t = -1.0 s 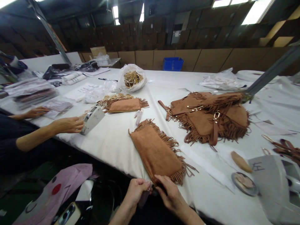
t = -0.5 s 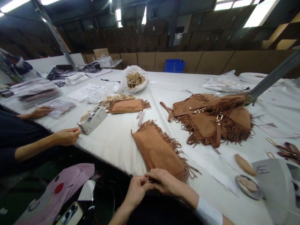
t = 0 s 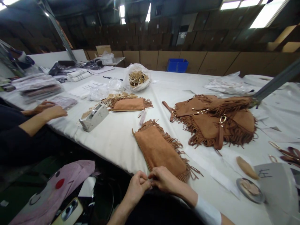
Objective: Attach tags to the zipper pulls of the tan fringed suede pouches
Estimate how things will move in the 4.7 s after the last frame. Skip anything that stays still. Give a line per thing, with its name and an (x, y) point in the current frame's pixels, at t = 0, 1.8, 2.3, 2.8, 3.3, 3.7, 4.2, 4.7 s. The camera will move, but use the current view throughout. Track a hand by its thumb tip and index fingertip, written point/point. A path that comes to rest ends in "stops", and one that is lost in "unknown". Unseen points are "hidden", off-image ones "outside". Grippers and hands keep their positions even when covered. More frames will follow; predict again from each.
translucent white paper wrap: (150, 179) hidden hidden hidden (150, 189) stops
piece of clear tape: hidden outside outside outside (154, 186) hidden hidden hidden
right hand: (154, 183)/(150, 184) outside outside outside (156, 187)/(156, 195) (153, 184)/(157, 198) (153, 185)/(156, 199) (154, 183)/(159, 203)

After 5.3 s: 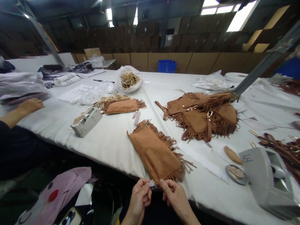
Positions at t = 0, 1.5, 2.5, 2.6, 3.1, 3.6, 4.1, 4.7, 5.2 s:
tan fringed suede pouch: (155, 153) (155, 156) (156, 156) (156, 156) (156, 156) (157, 157) (156, 159) stops
translucent white paper wrap: (152, 184) (156, 188) (155, 184) (155, 180) (148, 182) (147, 189) (147, 198) (150, 203) (150, 203)
left hand: (149, 181)/(150, 183) (153, 184)/(153, 187) (149, 181)/(152, 183) (149, 179)/(151, 182) (145, 178)/(146, 185) (150, 180)/(148, 184) (149, 176)/(158, 198) (154, 192)/(156, 200) (146, 205)/(152, 217)
right hand: (159, 180)/(162, 194) (162, 188)/(162, 201) (157, 184)/(159, 191) (158, 183)/(161, 189) (155, 185)/(155, 184) (152, 179)/(152, 179) (157, 189)/(156, 176) (160, 189)/(155, 177) (161, 189)/(155, 178)

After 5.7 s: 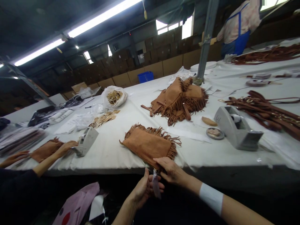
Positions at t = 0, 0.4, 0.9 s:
left hand: (146, 167)/(160, 179) (154, 170)/(159, 176) (146, 177)/(158, 183)

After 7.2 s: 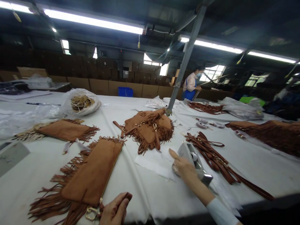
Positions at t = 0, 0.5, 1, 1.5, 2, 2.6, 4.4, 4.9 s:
tan fringed suede pouch: (93, 172) (86, 174) (84, 177) (73, 185) (65, 193) (65, 199) (119, 160) (119, 160)
translucent white paper wrap: (158, 165) (158, 165) (158, 165) (137, 186) (136, 193) (139, 187) hidden hidden
left hand: (129, 197)/(131, 197) (127, 196)/(131, 198) (123, 192)/(128, 194) (129, 179)/(134, 184) (131, 177)/(134, 182) (128, 195)/(129, 209) unknown
right hand: (174, 164)/(175, 168) (170, 171)/(169, 169) (163, 167)/(163, 165) (132, 189)/(134, 190) (127, 205)/(129, 203) (139, 179)/(139, 184) unknown

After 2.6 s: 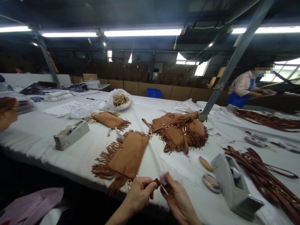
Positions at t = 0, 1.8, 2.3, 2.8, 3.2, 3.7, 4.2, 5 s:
tan fringed suede pouch: (130, 155) (162, 143) (162, 143) (133, 150) (125, 151) (123, 152) (125, 152) (126, 153)
translucent white paper wrap: (165, 181) hidden hidden (117, 201) (124, 195) (121, 196) (122, 192) (124, 186)

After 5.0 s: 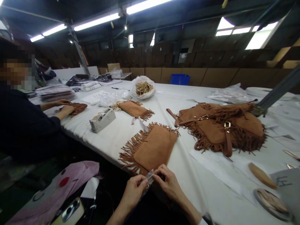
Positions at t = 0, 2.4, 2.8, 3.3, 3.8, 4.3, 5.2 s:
tan fringed suede pouch: (156, 149) (154, 155) (154, 155) (154, 155) (154, 155) (154, 154) (155, 157)
translucent white paper wrap: (150, 177) hidden (150, 189) (147, 192) (148, 189) (146, 204) (145, 205)
piece of clear tape: hidden outside outside (153, 186) (153, 186) hidden hidden
right hand: (154, 174)/(155, 178) outside outside (152, 185)/(153, 198) (151, 184)/(154, 198) (155, 186)/(162, 185) (168, 190)/(168, 188)

